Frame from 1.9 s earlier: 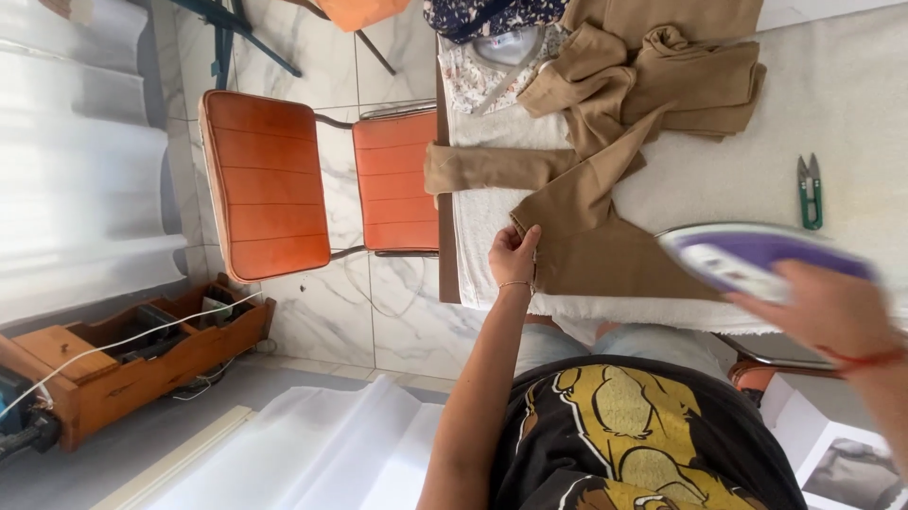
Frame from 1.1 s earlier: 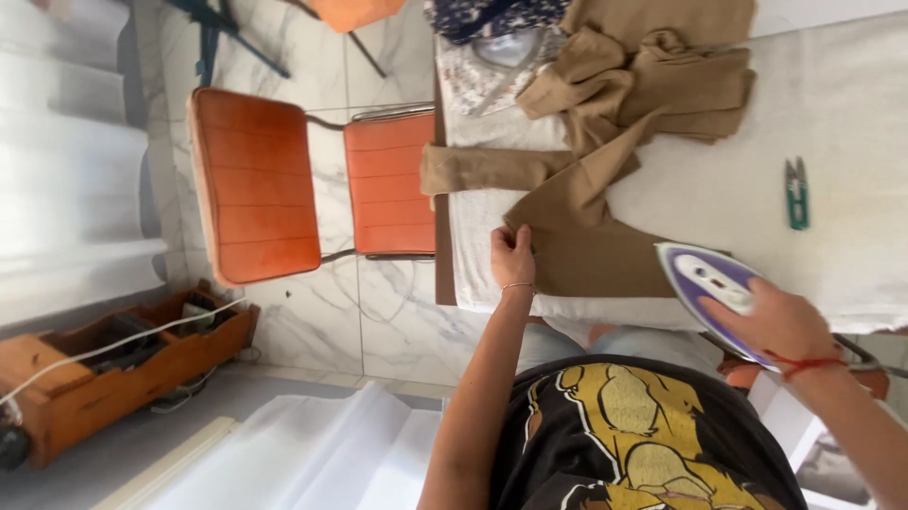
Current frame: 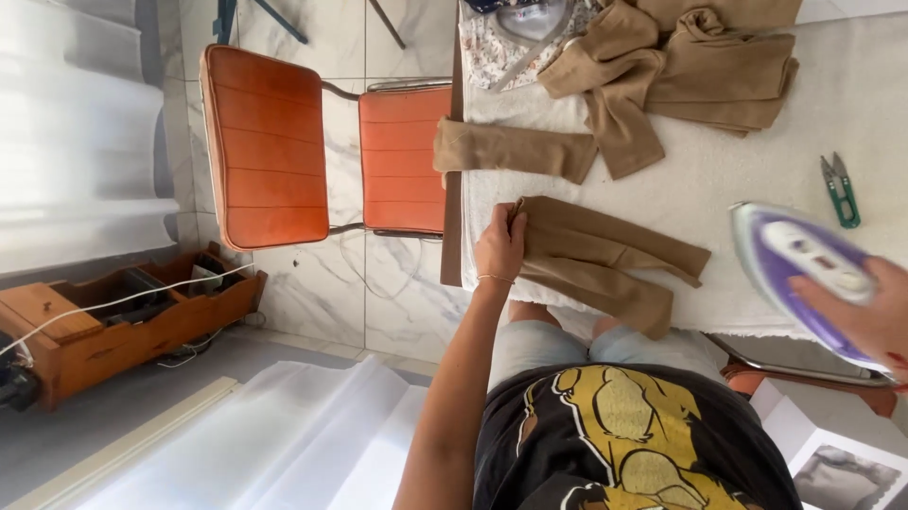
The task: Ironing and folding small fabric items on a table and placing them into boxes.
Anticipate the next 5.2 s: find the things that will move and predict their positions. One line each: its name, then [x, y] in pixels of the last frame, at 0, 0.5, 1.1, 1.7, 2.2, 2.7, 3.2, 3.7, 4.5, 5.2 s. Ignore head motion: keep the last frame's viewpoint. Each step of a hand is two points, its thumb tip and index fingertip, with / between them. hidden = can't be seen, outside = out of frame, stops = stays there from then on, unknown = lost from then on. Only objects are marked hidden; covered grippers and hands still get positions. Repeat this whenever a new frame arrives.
purple and white iron: [809, 279] [675, 227] [571, 233] [566, 234] [763, 262] [824, 261] stops
brown baby pants: [599, 259] [592, 263] [584, 278] [576, 276] [593, 257] [640, 218] [645, 144] [598, 193] [604, 143] [634, 228]
left hand: [521, 216]/[516, 217] [517, 271]/[506, 254] [503, 248]/[490, 245] [494, 245]/[488, 248] [516, 251]/[500, 248] [641, 261]/[661, 178] [668, 225]/[620, 188] [605, 225]/[571, 191] [554, 197]/[527, 173] [621, 230]/[591, 173]
right hand: [792, 284]/[837, 270] [664, 244]/[716, 241] [546, 262]/[583, 244] [545, 260]/[585, 241] [745, 257]/[795, 258] [665, 266]/[668, 237] [745, 210]/[794, 156] [628, 229]/[620, 273] [691, 186]/[686, 161] [726, 222]/[733, 173]

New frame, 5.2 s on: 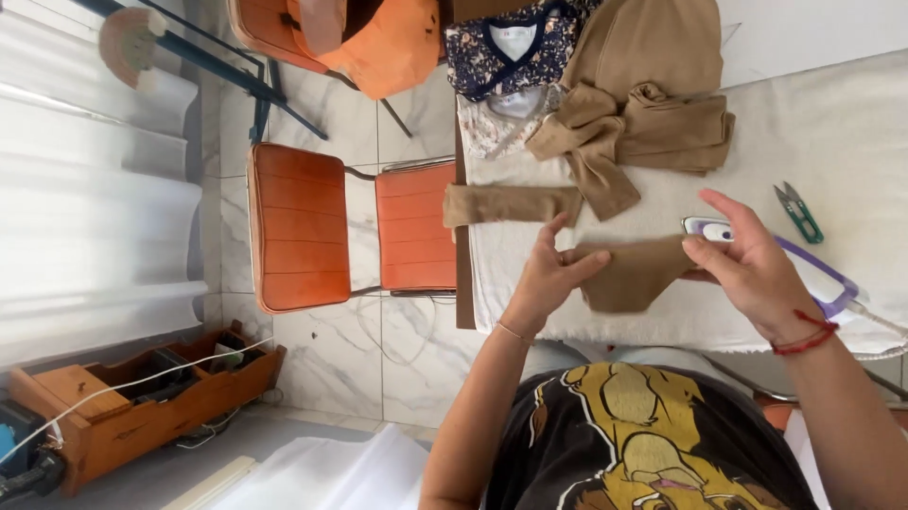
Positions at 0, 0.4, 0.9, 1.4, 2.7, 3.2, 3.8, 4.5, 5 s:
purple and white iron: [792, 269] [792, 269] [792, 269] [792, 269] [792, 269] [745, 278] [606, 304] [669, 315] [653, 312]
brown baby pants: [631, 272] [688, 292] [865, 52] [804, 116] stops
brown baby pants: [582, 144] [582, 144] [593, 151] [619, 167] [603, 257] [548, 258] [533, 261] [535, 270] [550, 278]
left hand: [606, 260]/[579, 220] [690, 306]/[689, 282] [583, 136]/[541, 113] [643, 204]/[607, 190] [551, 274]/[528, 250] [508, 299]/[496, 304] [489, 297]/[485, 300] [483, 295]/[476, 282] [552, 255]/[548, 254]
right hand: [690, 246]/[690, 209] [681, 345]/[686, 263] [863, 110]/[847, 82] [641, 202]/[641, 184] [781, 285]/[795, 242] [743, 294]/[777, 265] [600, 334]/[628, 314] [657, 326]/[694, 329] [638, 330]/[675, 325]

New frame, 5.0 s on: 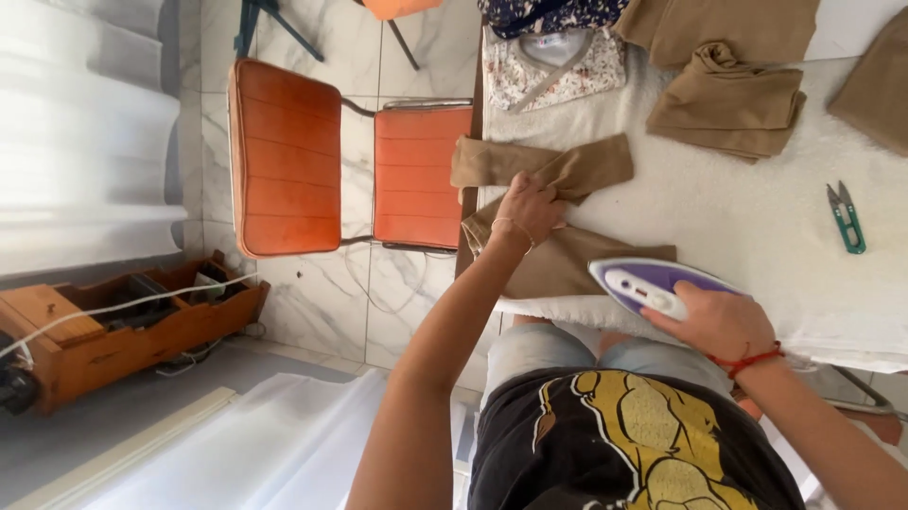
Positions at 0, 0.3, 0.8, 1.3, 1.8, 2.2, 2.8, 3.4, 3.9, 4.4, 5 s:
purple and white iron: [664, 293] [627, 271] [757, 272] [796, 233] [796, 233] [763, 233] [642, 255] [770, 268] stops
brown baby pants: [553, 244] [545, 242] [553, 237] [590, 255] [588, 252] [585, 246] [553, 247] [628, 261] [643, 243] [660, 249] [665, 228]
left hand: [560, 219]/[555, 218] [552, 209]/[542, 210] [487, 224]/[466, 214] [557, 293]/[561, 286] [531, 207]/[524, 197] [532, 238]/[508, 225] [513, 238]/[502, 229] [588, 285]/[600, 274] [640, 276]/[638, 225] [628, 234]/[630, 217] [669, 267]/[642, 228]
right hand: [645, 311]/[685, 309] [608, 289]/[649, 291] [742, 270]/[780, 283] [581, 276]/[560, 238] [721, 291]/[730, 270] [744, 238]/[766, 201] [627, 278]/[624, 237] [613, 309]/[632, 237] [671, 253]/[652, 246] [688, 263]/[666, 266] [675, 207]/[674, 203]

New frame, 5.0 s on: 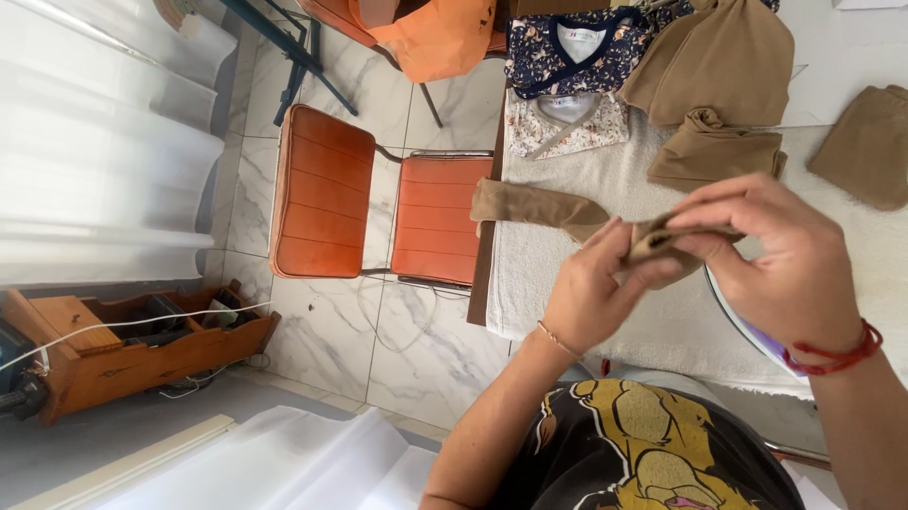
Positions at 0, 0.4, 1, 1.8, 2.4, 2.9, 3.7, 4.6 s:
brown baby pants: [670, 244] [722, 207] [588, 283] [585, 283] [588, 286] [579, 287] [584, 290] [613, 291]
left hand: [674, 276]/[651, 247] [625, 269]/[609, 251] [514, 279]/[503, 274] [604, 331]/[592, 327] [503, 288]/[492, 289] [496, 290]/[488, 295] [509, 306]/[500, 276] [595, 296]/[563, 279]
right hand: [678, 225]/[677, 221] [782, 187]/[812, 121] [618, 319]/[620, 307] [599, 302]/[601, 303] [588, 327]/[596, 320] [585, 326]/[591, 324] [570, 338]/[558, 298] [654, 278]/[654, 272]

